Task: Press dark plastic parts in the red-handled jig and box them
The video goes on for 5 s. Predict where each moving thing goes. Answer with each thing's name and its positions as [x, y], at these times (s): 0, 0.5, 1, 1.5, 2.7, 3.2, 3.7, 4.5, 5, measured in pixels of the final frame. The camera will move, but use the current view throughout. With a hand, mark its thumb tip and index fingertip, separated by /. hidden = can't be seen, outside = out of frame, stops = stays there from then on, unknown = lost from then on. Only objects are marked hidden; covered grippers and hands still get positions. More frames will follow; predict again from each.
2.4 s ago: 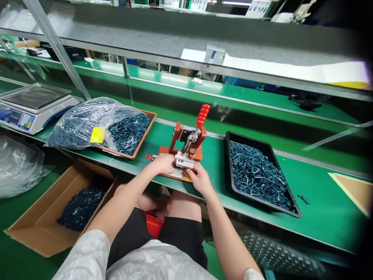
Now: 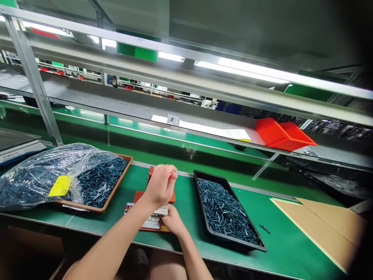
large red ribbed press lever: [170, 177] [169, 161] stops
metal jig slide with small red handle: [129, 208] [142, 208] [144, 211] [129, 210] stops
left hand: [176, 171]/[178, 171] [143, 199]/[145, 194] [141, 205]/[142, 211] [127, 211]/[123, 205] [104, 193]/[103, 190] [100, 190]/[103, 187] [97, 184]/[99, 182] [141, 201]/[141, 203] [150, 209]/[152, 208]

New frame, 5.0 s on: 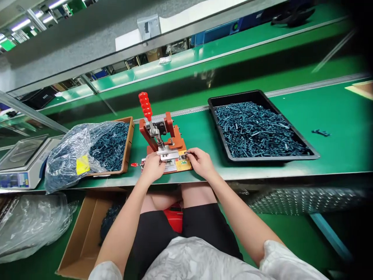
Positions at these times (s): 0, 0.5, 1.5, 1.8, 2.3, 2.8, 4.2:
large red ribbed press lever: [145, 106] [145, 106] [145, 106] [145, 106] [145, 106] [157, 141] [147, 108]
metal jig slide with small red handle: [142, 164] [142, 164] [141, 166] [142, 167] [143, 168] [143, 168] [136, 173]
small dark plastic part: [185, 155] [176, 161] hidden hidden hidden hidden hidden
left hand: [163, 160]/[165, 159] [167, 167]/[168, 161] [143, 162]/[141, 155] [156, 151]/[150, 138] [136, 127]/[136, 118] [163, 144]/[161, 133] [137, 157]/[144, 167]
right hand: [188, 154]/[185, 153] [178, 161]/[176, 159] [171, 161]/[166, 159] [173, 160]/[168, 157] [174, 160]/[167, 156] [175, 161]/[170, 159] [169, 161]/[167, 159]

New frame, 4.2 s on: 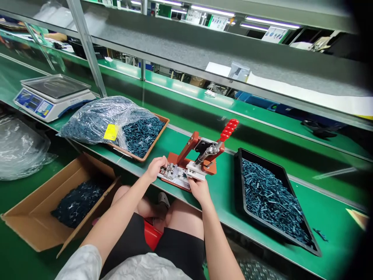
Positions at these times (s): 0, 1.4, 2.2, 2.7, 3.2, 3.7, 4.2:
small dark plastic part: hidden hidden [258, 194] [206, 182] [209, 182] [204, 181] hidden
left hand: [166, 155]/[165, 166] [134, 146]/[136, 142] unknown
right hand: [188, 174]/[185, 172] [246, 198]/[245, 196] [256, 194]/[255, 192] [210, 184]/[205, 185] [211, 182]/[206, 181] [208, 184]/[204, 182] [196, 178]/[193, 176]

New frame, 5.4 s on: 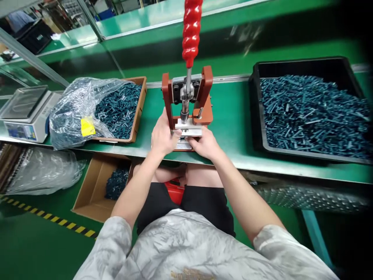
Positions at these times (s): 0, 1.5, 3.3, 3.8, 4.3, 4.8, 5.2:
large red ribbed press lever: [192, 31] [183, 18] [187, 47] stops
small dark plastic part: hidden hidden hidden hidden hidden [284, 115] [212, 138]
left hand: [162, 126]/[161, 106] [181, 23]/[185, 17] [105, 177]/[106, 171] [126, 130]/[126, 126] [119, 126]/[124, 127] [117, 123]/[121, 122] [129, 129]/[127, 121]

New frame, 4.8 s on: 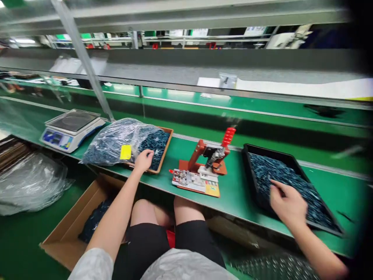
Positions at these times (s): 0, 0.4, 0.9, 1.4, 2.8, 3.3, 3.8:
large red ribbed press lever: [228, 138] [228, 138] [228, 138] [228, 138] [228, 138] [233, 144] hidden
small dark plastic part: [270, 181] [224, 185] [218, 184] [213, 183] hidden hidden hidden
small dark plastic part: hidden [161, 158] [191, 172] hidden hidden hidden hidden
left hand: [150, 153]/[152, 153] [164, 161]/[161, 154] [192, 173]/[192, 174] [195, 177]/[194, 177] [198, 168]/[196, 155] [260, 147]/[254, 137] unknown
right hand: [262, 183]/[261, 182] [226, 184]/[223, 184] [221, 186]/[219, 186] [215, 185]/[213, 183] [205, 180]/[202, 177] stops

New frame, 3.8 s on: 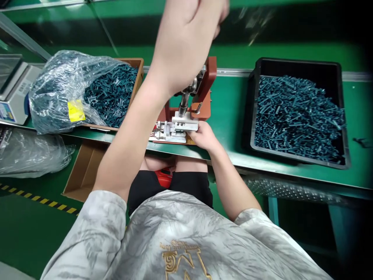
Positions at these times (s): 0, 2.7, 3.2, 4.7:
small dark plastic part: hidden [277, 127] [230, 133] hidden
small dark plastic part: hidden [117, 114] [108, 111] hidden
right hand: [185, 131]/[182, 130] [271, 129]/[272, 126] [233, 133]/[232, 132] [187, 133]/[184, 130]

